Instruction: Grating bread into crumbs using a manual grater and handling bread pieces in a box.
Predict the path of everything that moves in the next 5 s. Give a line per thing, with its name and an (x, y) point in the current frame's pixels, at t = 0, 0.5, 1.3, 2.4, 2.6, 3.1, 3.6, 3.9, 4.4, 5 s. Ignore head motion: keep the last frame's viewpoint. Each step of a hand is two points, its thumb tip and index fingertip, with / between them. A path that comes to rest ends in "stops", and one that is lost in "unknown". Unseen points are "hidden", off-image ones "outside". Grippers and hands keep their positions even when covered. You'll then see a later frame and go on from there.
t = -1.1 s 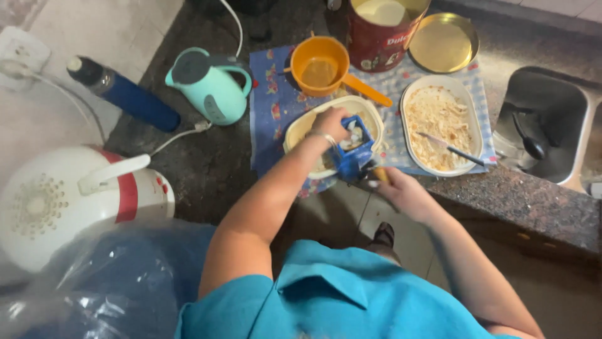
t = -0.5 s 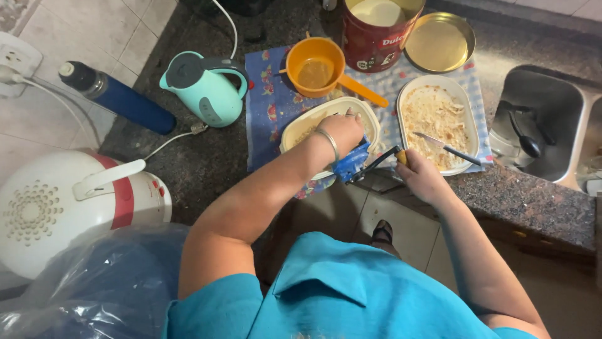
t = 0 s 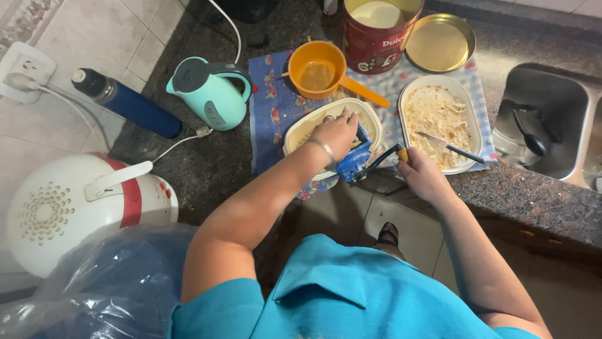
grater crank with wooden handle: (393, 153) (379, 169) (369, 183) (364, 186) (328, 200) (351, 184) (320, 202) (378, 168) (364, 182) (366, 185)
left hand: (349, 146)/(353, 115) (350, 143)/(350, 111) (346, 134)/(351, 124) (350, 119)/(354, 116) (349, 121)/(356, 120) (349, 123)/(355, 122) (346, 122)/(349, 111) (292, 157)/(280, 150) (304, 167)/(301, 174) (305, 164)/(303, 170)
right hand: (399, 165)/(400, 161) (379, 179)/(385, 181) (366, 199)/(366, 195) (367, 193)/(372, 190) (334, 215)/(337, 213) (348, 200)/(348, 198) (320, 220)/(324, 216) (378, 186)/(376, 177) (364, 196)/(367, 196) (363, 203)/(368, 195)

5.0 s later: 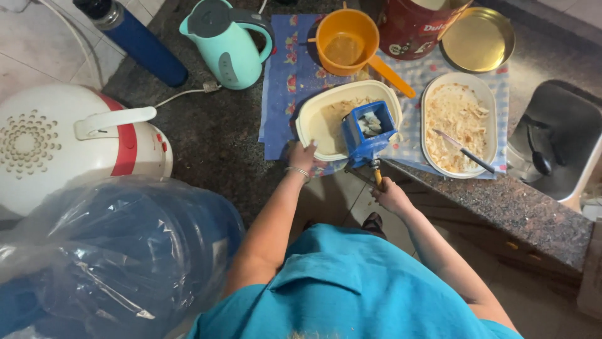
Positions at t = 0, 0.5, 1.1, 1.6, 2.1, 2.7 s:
cream plastic container with crumbs: (344, 119) (333, 115) (320, 123) (301, 126) (301, 111) (304, 110)
left hand: (320, 141)/(316, 147) (293, 128)/(290, 135) (280, 133)/(277, 136) (259, 140)/(256, 141) (267, 135)/(262, 138) (267, 130)/(265, 129)
right hand: (372, 191)/(377, 184) (388, 165)/(386, 157) (392, 158)/(383, 154) (408, 132)/(401, 125) (388, 92)/(382, 89) (384, 95)/(392, 73)

